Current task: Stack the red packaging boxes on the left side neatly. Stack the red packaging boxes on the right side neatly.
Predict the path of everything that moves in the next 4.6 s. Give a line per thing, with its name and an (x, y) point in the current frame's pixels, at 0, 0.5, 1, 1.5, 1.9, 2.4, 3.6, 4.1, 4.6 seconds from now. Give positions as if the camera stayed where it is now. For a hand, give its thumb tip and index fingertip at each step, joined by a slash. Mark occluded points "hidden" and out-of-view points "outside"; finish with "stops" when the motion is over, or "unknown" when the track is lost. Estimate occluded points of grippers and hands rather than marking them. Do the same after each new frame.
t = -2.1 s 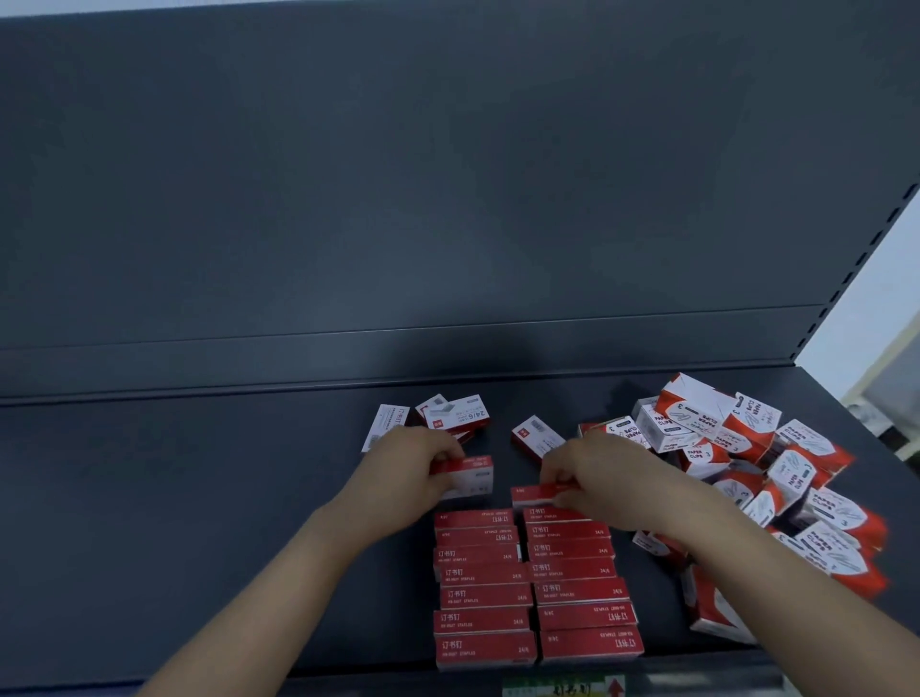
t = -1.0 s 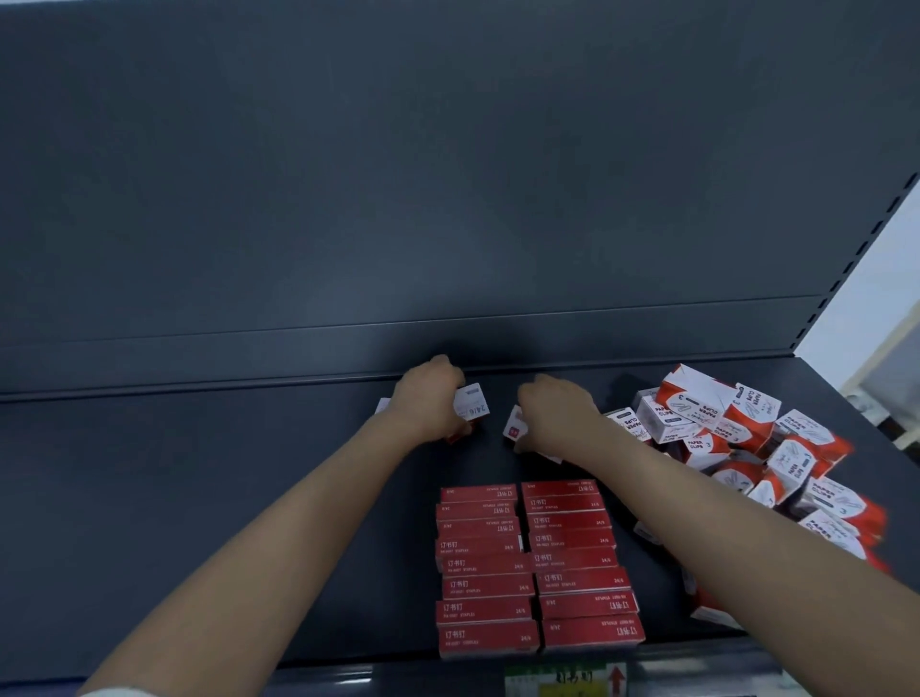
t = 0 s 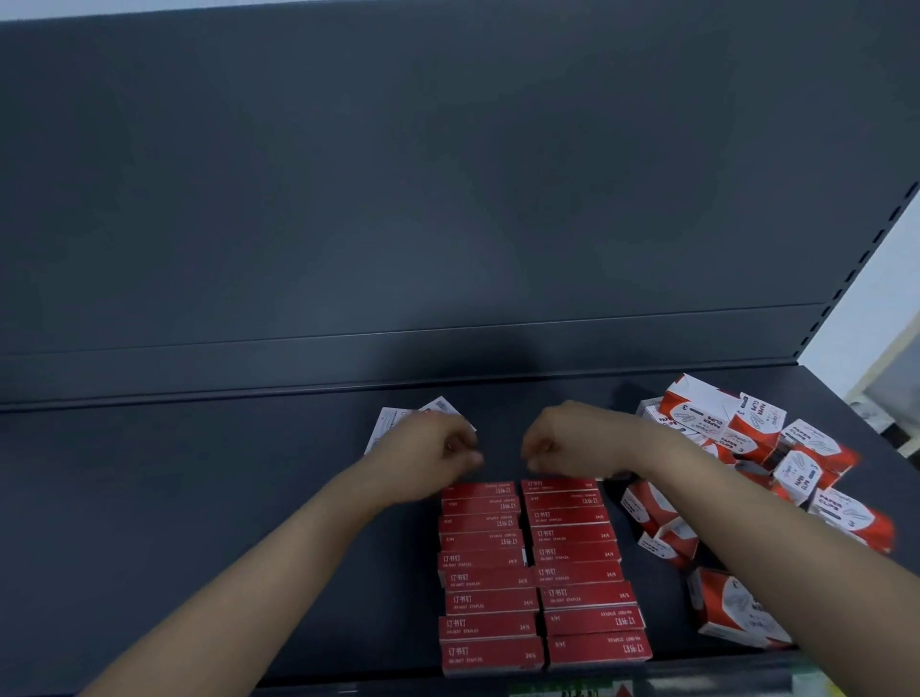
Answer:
red staple box: (385, 427) (392, 423) (427, 426) (463, 467) (465, 476) (498, 475) (483, 475) stops
red staple box: (443, 411) (436, 413) (496, 414) (534, 456) (545, 470) (529, 474) (554, 471) stops
red and white paper clip box: (736, 609) (736, 609) (736, 609) (736, 609) (736, 609) (736, 609) (736, 609) (736, 609) (789, 628)
red and white paper clip box: hidden hidden hidden hidden hidden hidden (778, 576) (778, 576) (798, 568)
left hand: (475, 449)/(471, 444) (422, 424)/(374, 409) (429, 415)/(419, 406) (450, 448)/(444, 458) (445, 471)/(446, 484) (485, 450)/(496, 449) (461, 480)/(463, 471) (456, 474)/(433, 440) (812, 618)/(749, 545)
right hand: (526, 460)/(523, 465) (418, 433)/(449, 399) (478, 402)/(498, 387) (529, 451)/(550, 435) (535, 462)/(539, 464) (533, 466)/(522, 438) (592, 490)/(582, 459) (582, 497)/(588, 443) (809, 555)/(822, 532)

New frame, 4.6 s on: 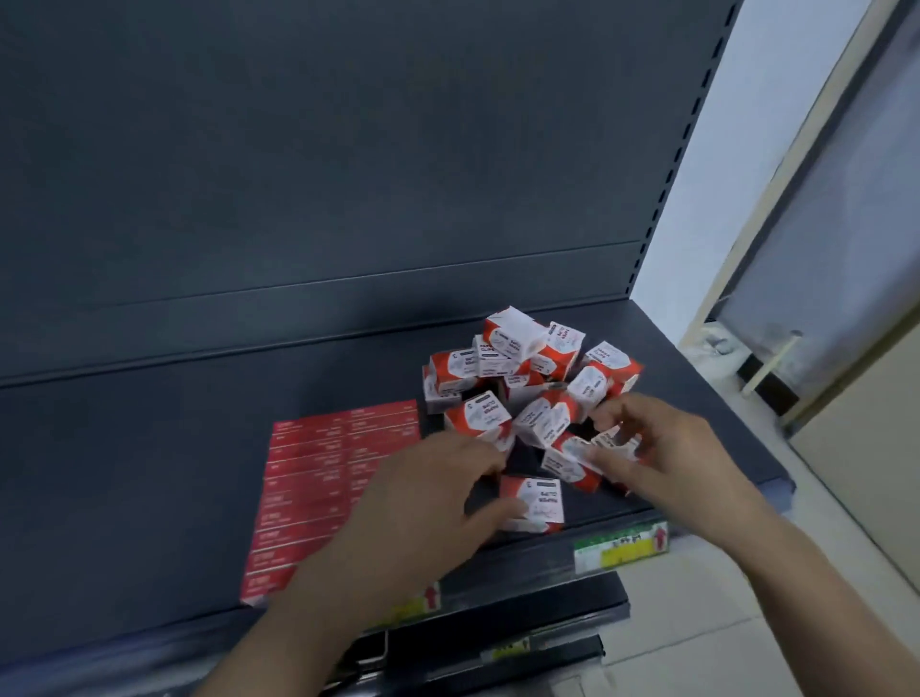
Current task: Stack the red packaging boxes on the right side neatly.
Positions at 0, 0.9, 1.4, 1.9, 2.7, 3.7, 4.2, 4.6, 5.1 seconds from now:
red and white paper clip box: (532, 503) (551, 477) (539, 500) (555, 506) (570, 521) stops
red and white paper clip box: (572, 460) (599, 472) (609, 489) (619, 496) (637, 496) stops
red and white paper clip box: (545, 418) (545, 418) (545, 418) (545, 418) (553, 429) (535, 483) (532, 494) (533, 495) (548, 493)
red and white paper clip box: hidden hidden (615, 431) (615, 431) (654, 451) (666, 461) (669, 461) (675, 453) (679, 481)
left hand: (546, 491)/(521, 444) (592, 473)/(517, 439) (554, 519)/(533, 464) (569, 522)/(553, 461) (566, 435)/(554, 386) (569, 528)/(553, 441) (573, 527)/(546, 454) (568, 530)/(549, 449) (615, 523)/(575, 427)
right hand: (580, 448)/(591, 427) (585, 461)/(584, 442) (588, 504)/(558, 448) (596, 508)/(568, 444) (635, 461)/(615, 410) (646, 487)/(604, 423) (665, 477)/(619, 444) (638, 473)/(644, 420) (659, 492)/(634, 448)

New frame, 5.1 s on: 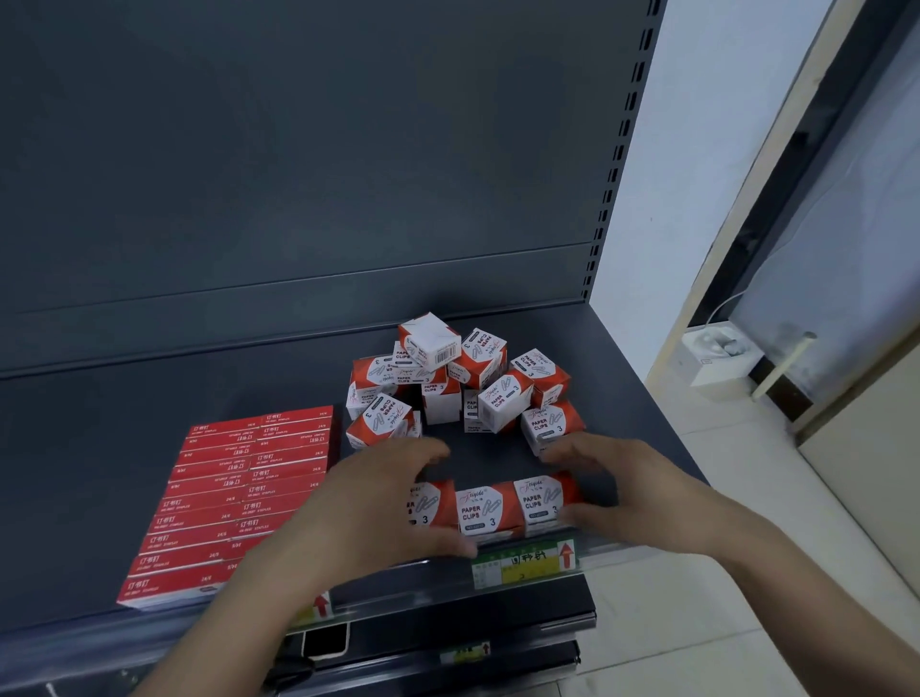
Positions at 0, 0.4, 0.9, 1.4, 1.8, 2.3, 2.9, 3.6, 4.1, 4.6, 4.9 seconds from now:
red and white paper clip box: (551, 427) (554, 425) (557, 429) (580, 448) (570, 482) (563, 485) stops
red and white paper clip box: (505, 401) (515, 408) (516, 417) (512, 455) (508, 491) (498, 496) stops
red and white paper clip box: (379, 423) (379, 423) (379, 423) (379, 423) (379, 423) (379, 423) (383, 418) (392, 414) (406, 415) (403, 442) (414, 456)
red and white paper clip box: hidden hidden hidden hidden (492, 406) (492, 406) (485, 407) (480, 438) (481, 443) (484, 445) (477, 457)
left hand: (482, 542)/(469, 438) (508, 419)/(539, 364) (524, 440)/(548, 378) (486, 454)/(544, 408) (537, 508)/(544, 427) (494, 526)/(512, 463) (400, 426)/(349, 409) (436, 412)/(367, 420) (447, 412)/(391, 406) (423, 467)/(405, 439) (436, 449)/(421, 464)
right hand: (551, 509)/(536, 462) (553, 440)/(557, 396) (547, 445)/(552, 401) (582, 466)/(578, 432) (579, 509)/(567, 465) (556, 523)/(544, 468) (490, 416)/(491, 397) (477, 454)/(472, 412) (479, 462)/(486, 432) (482, 461)/(472, 429) (481, 458)/(466, 440)

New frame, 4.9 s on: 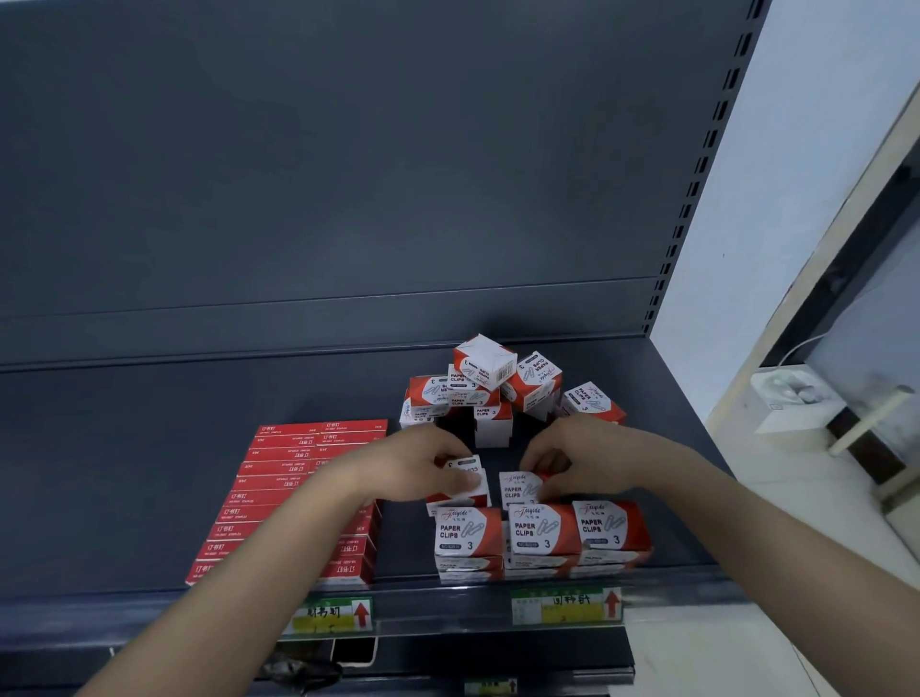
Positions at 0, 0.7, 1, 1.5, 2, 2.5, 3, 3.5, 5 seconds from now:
red and white paper clip box: (484, 361) (484, 361) (489, 369) (520, 404) (528, 444) (532, 445) (531, 462) (530, 483) (531, 482)
red and white paper clip box: (591, 404) (591, 404) (590, 408) (603, 476) (603, 486) (596, 487) (596, 487) (596, 487) hidden
red and white paper clip box: hidden hidden hidden (583, 417) (583, 417) (583, 417) (583, 417) (583, 417) (597, 472)
red and white paper clip box: (532, 381) (532, 381) (532, 381) (532, 381) (532, 381) (532, 381) (532, 381) (532, 381) (487, 423)
left hand: (484, 476)/(468, 489) (498, 387)/(500, 308) (490, 392)/(515, 341) (543, 444)/(549, 388) (553, 464)/(533, 421) (538, 450)/(545, 418) (537, 466)/(528, 440) (530, 481)/(532, 473) (503, 455)/(491, 413)
right hand: (528, 489)/(513, 469) (606, 424)/(580, 366) (587, 438)/(570, 370) (559, 455)/(600, 463) (555, 451)/(596, 470) (577, 425)/(597, 447) (538, 448)/(528, 443) (604, 475)/(603, 467) (577, 432)/(620, 463)

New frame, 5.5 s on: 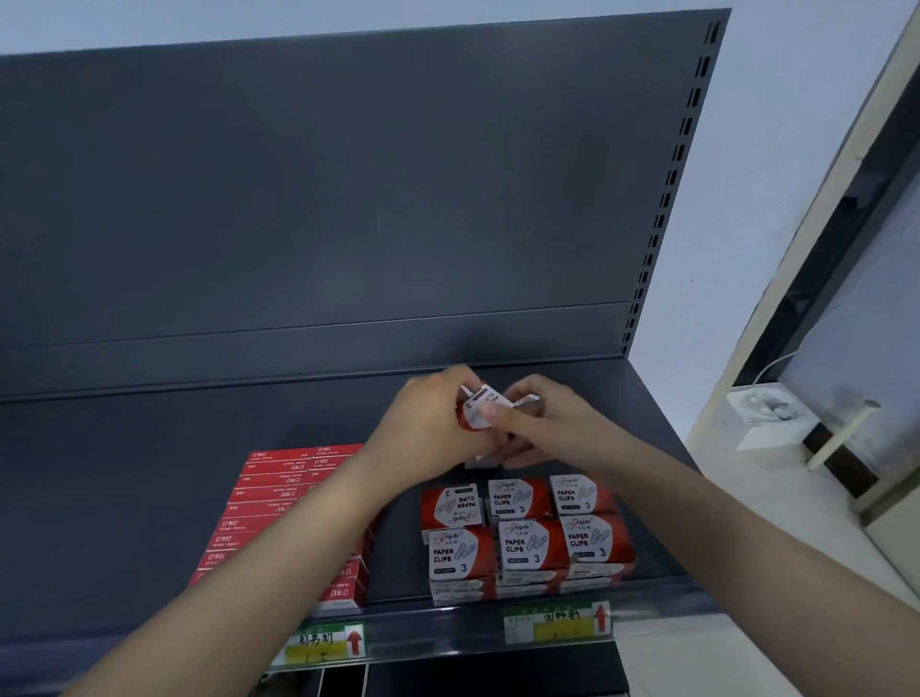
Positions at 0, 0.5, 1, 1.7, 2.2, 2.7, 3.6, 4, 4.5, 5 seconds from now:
red and white paper clip box: (483, 408) (527, 441) (520, 463) (504, 473) stops
red and white paper clip box: (521, 400) (521, 400) (521, 400) (521, 400) hidden hidden (517, 410) (513, 412) (537, 431) (574, 384)
red and white paper clip box: (466, 395) (466, 395) (466, 395) (466, 395) (466, 395) (466, 395) (466, 395) (470, 391) (470, 395) (520, 396)
red and white paper clip box: hidden hidden (418, 455) (454, 475) (452, 474) (452, 474) hidden hidden hidden hidden
red and white paper clip box: hidden (475, 442) (475, 442) (475, 442) (481, 424) (469, 428) (449, 465) stops
left hand: (504, 431)/(488, 395) (467, 427)/(460, 366) (436, 465)/(426, 438) (447, 470)/(448, 454) (457, 434)/(458, 394) (470, 451)/(473, 424) (463, 455)/(457, 459) (453, 395)/(449, 383) (472, 419)/(469, 392) (518, 422)/(519, 390)
right hand: (479, 408)/(490, 403) (518, 436)/(526, 415) (510, 456)/(505, 449) (495, 457)/(502, 438) (495, 438)/(491, 418) (501, 429)/(475, 403) (519, 396)/(530, 378) (503, 424)/(513, 413) (547, 469)/(521, 404) (570, 409)/(581, 378)

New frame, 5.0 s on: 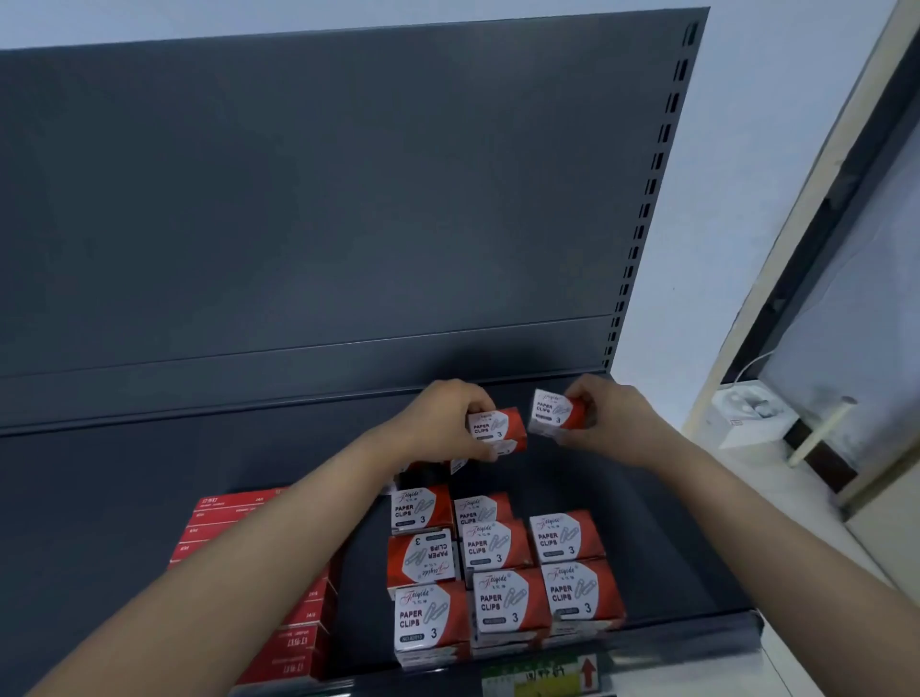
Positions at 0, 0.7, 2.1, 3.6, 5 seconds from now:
red and white paper clip box: (555, 412) (549, 466) (558, 489) (548, 490) (548, 490)
red and white paper clip box: (496, 430) (546, 494) hidden hidden hidden
red and white paper clip box: (455, 454) (451, 448) (493, 497) stops
red and white paper clip box: (394, 447) (394, 447) (394, 447) (447, 425) (409, 461)
red and white paper clip box: (376, 479) (376, 479) (376, 479) (404, 457) (396, 484)
left hand: (496, 453)/(497, 417) (473, 415)/(475, 390) (532, 463)/(468, 470) (410, 478)/(410, 431) (416, 447)/(429, 438)
right hand: (552, 435)/(562, 401) (559, 499)/(551, 457) (526, 438)/(533, 460) (445, 433)/(459, 414) (418, 453)/(427, 450)

